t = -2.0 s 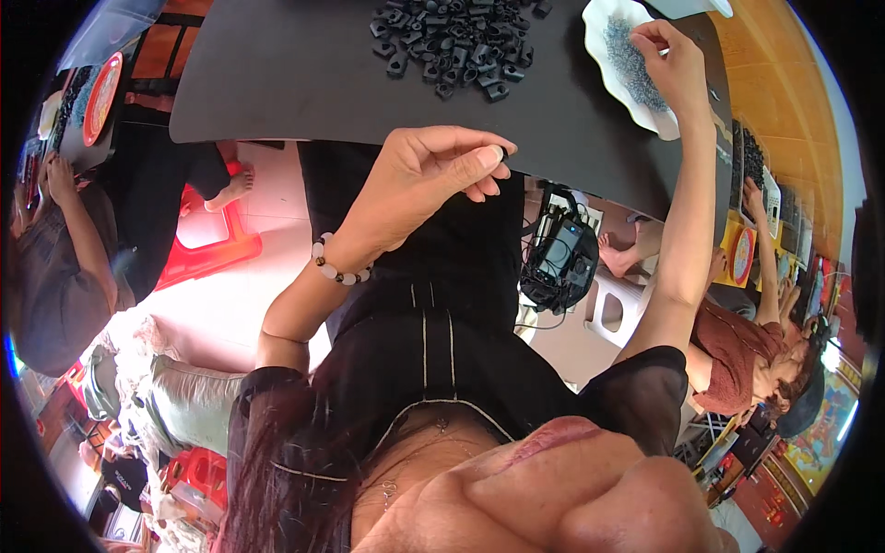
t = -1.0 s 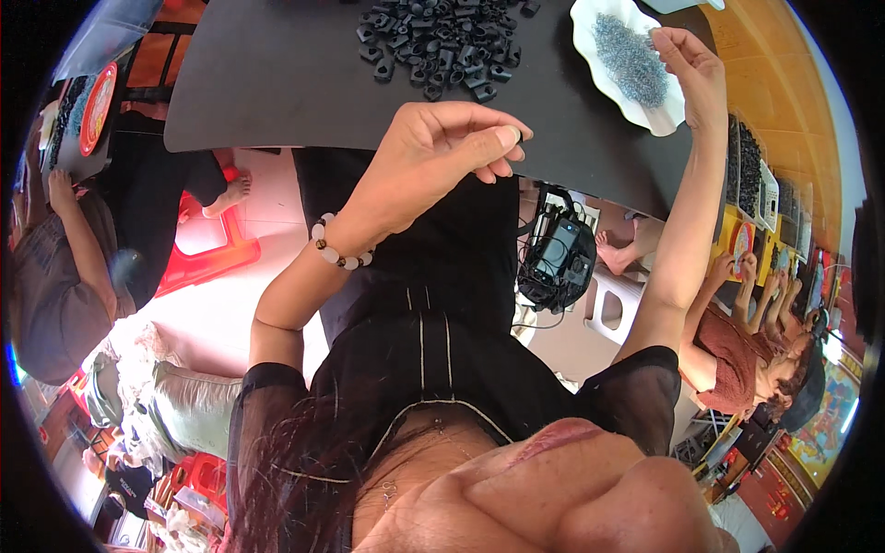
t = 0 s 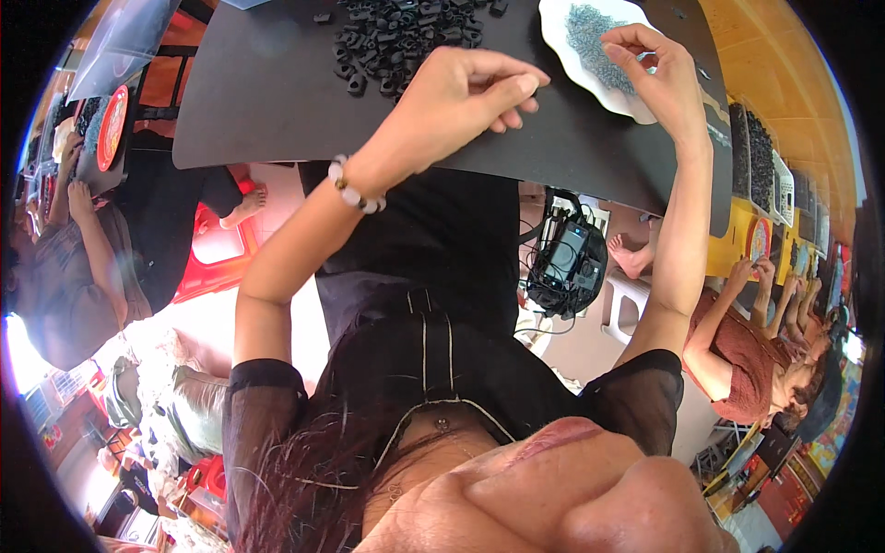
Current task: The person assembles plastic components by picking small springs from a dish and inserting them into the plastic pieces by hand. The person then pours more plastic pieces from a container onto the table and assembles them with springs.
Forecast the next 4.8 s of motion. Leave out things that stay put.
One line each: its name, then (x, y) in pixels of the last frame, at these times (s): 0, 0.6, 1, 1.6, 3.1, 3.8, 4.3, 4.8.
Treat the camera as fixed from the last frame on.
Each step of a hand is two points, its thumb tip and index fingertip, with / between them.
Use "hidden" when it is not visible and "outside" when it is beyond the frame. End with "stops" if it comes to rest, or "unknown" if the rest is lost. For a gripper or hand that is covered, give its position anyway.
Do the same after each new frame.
small black plastic plunger: hidden hidden (547, 93) (463, 161) (364, 155) (386, 147) (406, 160) (412, 174)
small metal spring: hidden (603, 27) (585, 73) (466, 156) (371, 149) (393, 143) hidden hidden
black plastic housing: hidden hidden hidden hidden hidden (406, 134) (427, 150) (428, 167)
left hand: (538, 84)/(543, 85) (536, 66)/(543, 61) (532, 91)/(553, 81) (451, 169)/(470, 147) (362, 169)/(370, 143) (385, 162)/(386, 133) (403, 176)/(403, 146) (410, 181)/(409, 157)
right hand: (610, 50)/(611, 38) (608, 29)/(603, 27) (595, 72)/(585, 70) (474, 165)/(477, 140) (418, 81)/(409, 73) (410, 128)/(406, 115) (428, 150)/(438, 147) (431, 168)/(439, 165)

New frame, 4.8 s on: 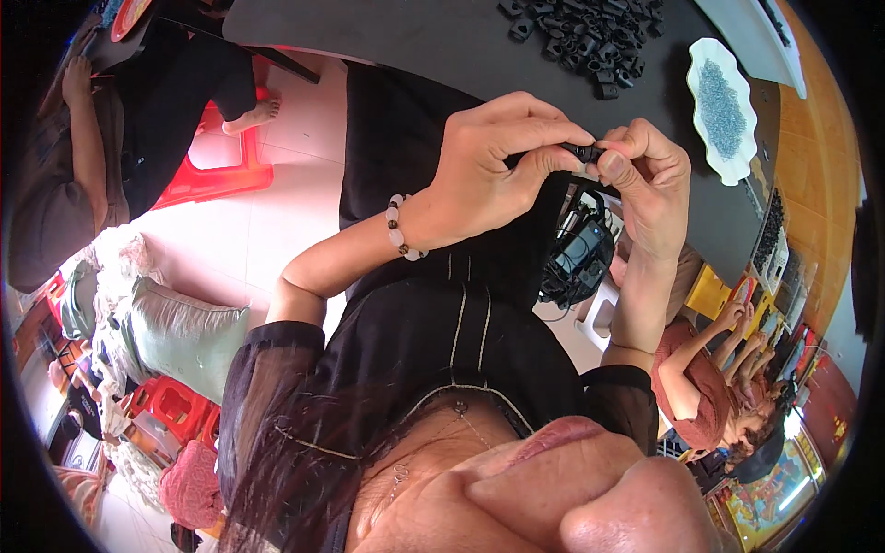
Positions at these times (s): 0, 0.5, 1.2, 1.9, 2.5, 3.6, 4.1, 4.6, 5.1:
small black plastic plunger: (575, 152) (584, 163) hidden hidden (602, 151) (620, 166) (611, 150) hidden hidden
black plastic housing: (595, 153) (595, 156) (592, 153) (589, 159) (620, 155) (631, 170) (622, 155) hidden hidden
left hand: (566, 157)/(582, 135) (544, 153)/(588, 146) (556, 141)/(600, 129) (553, 146)/(593, 137) (595, 155)/(613, 131) (644, 190)/(670, 171) (599, 153)/(620, 131) (587, 94)/(597, 75) (561, 98)/(568, 89)
right hand: (601, 157)/(604, 157) (585, 165)/(597, 168) (594, 145)/(605, 156) (592, 153)/(602, 163) (659, 149)/(591, 124) (653, 160)/(609, 142) (640, 155)/(597, 143) (778, 47)/(769, 52) (748, 39)/(736, 34)

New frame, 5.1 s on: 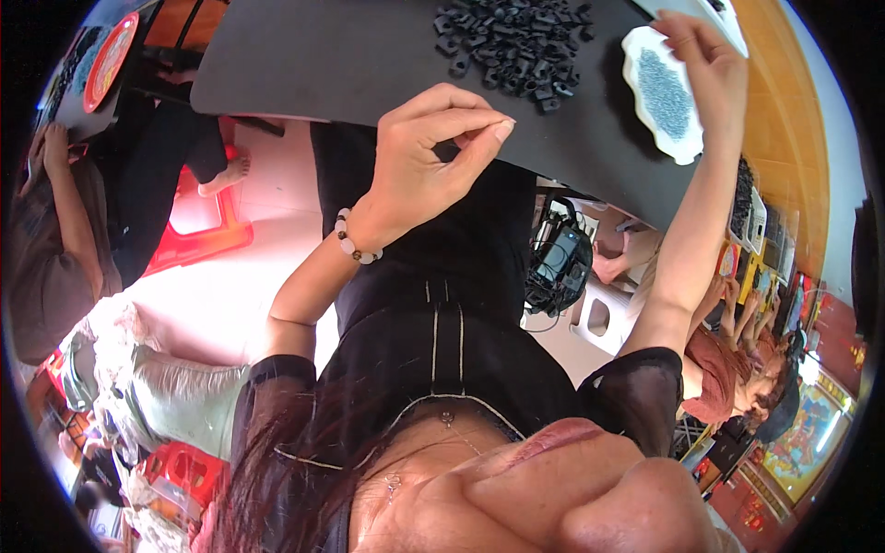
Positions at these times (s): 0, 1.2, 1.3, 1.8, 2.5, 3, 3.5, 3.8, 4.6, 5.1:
small black plastic plunger: hidden hidden hidden (540, 102) (547, 113) (536, 113) (553, 132) (533, 146) (479, 157) (478, 155)
small metal spring: hidden hidden hidden hidden hidden hidden (570, 128) (539, 143) (484, 155) (483, 153)
left hand: (500, 128)/(505, 118) (481, 120)/(486, 107) (482, 120)/(485, 107) (521, 114)/(526, 86) (541, 117)/(546, 107) (534, 119)/(537, 104) (548, 144)/(553, 118) (526, 155)/(530, 128) (474, 171)/(481, 149) (472, 170)/(477, 143)
right hand: (672, 20)/(661, 18) (529, 99)/(529, 80) (529, 99)/(529, 81) (552, 103)/(540, 90) (657, 50)/(661, 49) (664, 45)/(662, 47) (586, 122)/(581, 106) (543, 145)/(549, 129) (512, 107)/(513, 86) (512, 94)/(504, 82)

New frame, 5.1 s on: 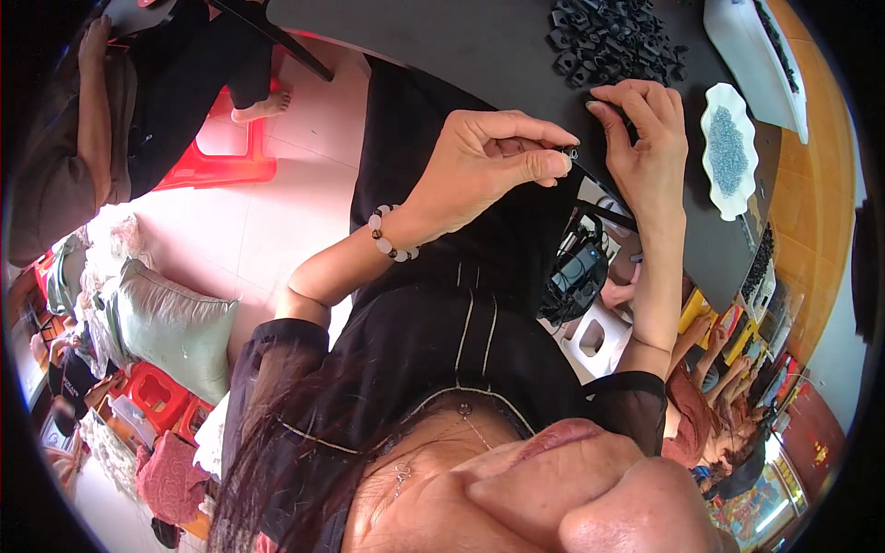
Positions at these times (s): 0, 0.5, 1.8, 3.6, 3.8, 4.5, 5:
small black plastic plunger: (568, 153) (579, 160) (604, 197) hidden hidden hidden hidden
small metal spring: (574, 153) (588, 164) hidden hidden hidden hidden hidden
black plastic housing: hidden (605, 171) (618, 201) hidden hidden hidden hidden
left hand: (560, 166)/(569, 142) (575, 178)/(585, 145) (591, 202)/(614, 187) (588, 180)/(597, 171) (579, 169)/(585, 164) (596, 148)/(602, 141) (618, 138)/(626, 124)
right hand: (607, 105)/(605, 92) (607, 173)/(612, 154) (625, 207)/(614, 179) unknown

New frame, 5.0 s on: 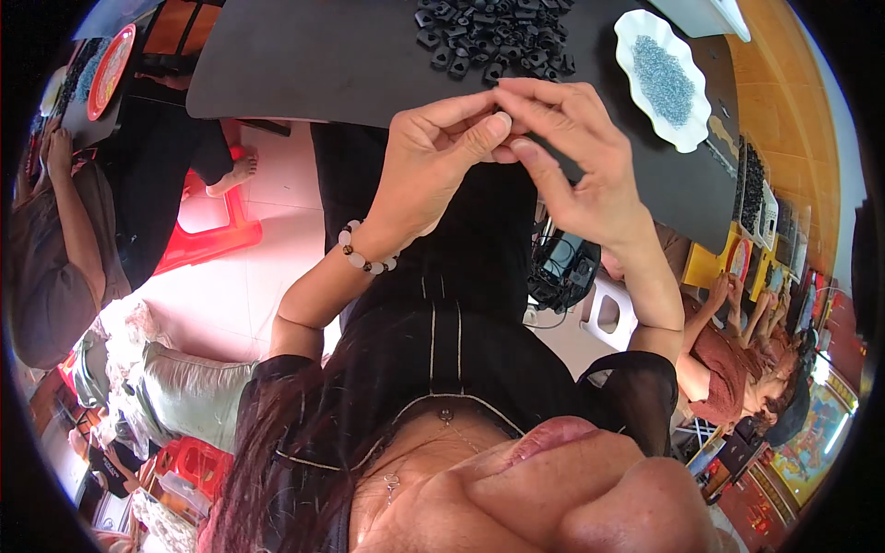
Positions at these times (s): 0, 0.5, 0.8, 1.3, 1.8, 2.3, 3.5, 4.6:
small black plastic plunger: hidden (503, 136) (504, 138) (507, 140) (507, 137) (578, 122) (544, 140) (477, 163)
small metal spring: hidden hidden hidden hidden (659, 43) (631, 96) hidden (483, 162)
left hand: (504, 117)/(516, 98) (513, 146)/(525, 121) (504, 145)/(517, 124) (506, 149)/(518, 131) (503, 135)/(520, 132) (571, 134)/(578, 108) (527, 129)/(550, 124) (467, 174)/(483, 147)
right hand: (533, 138)/(514, 96) (664, 45)/(665, 39) (659, 42)/(663, 40) (663, 43)/(664, 40) (679, 44)/(672, 44) (666, 95)/(651, 98) (637, 85)/(623, 83) (595, 3)/outside

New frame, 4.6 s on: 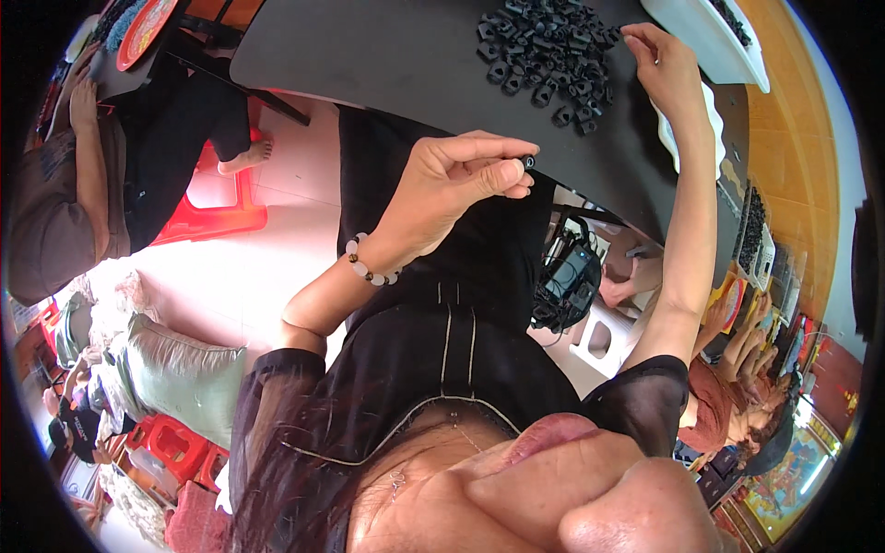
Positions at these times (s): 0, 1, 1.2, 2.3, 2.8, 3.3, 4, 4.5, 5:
small black plastic plunger: (526, 162) (557, 167) (561, 178) (543, 173) (564, 183) (549, 181) (552, 204) (563, 188) (547, 198)
small metal spring: (531, 162) (560, 166) (564, 175) (544, 171) (571, 184) hidden hidden hidden hidden
black plastic housing: hidden (615, 141) (602, 165) (567, 179) (582, 190) (571, 191) (562, 204) (578, 188) (560, 202)
left hand: (517, 169)/(531, 149) (545, 172)/(559, 152) (551, 183)/(565, 163) (534, 180)/(543, 151) (556, 194)/(567, 169) (545, 193)/(555, 167) (535, 202)/(556, 187) (548, 186)/(578, 175) (552, 203)/(567, 181)
right hand: (634, 38)/(630, 30) (628, 133)/(605, 124) (618, 157)/(596, 148) (574, 181)/(576, 165) (587, 199)/(586, 185) (577, 200)/(581, 192) (558, 212)/(572, 208) (585, 195)/(577, 178) (574, 205)/(537, 180)

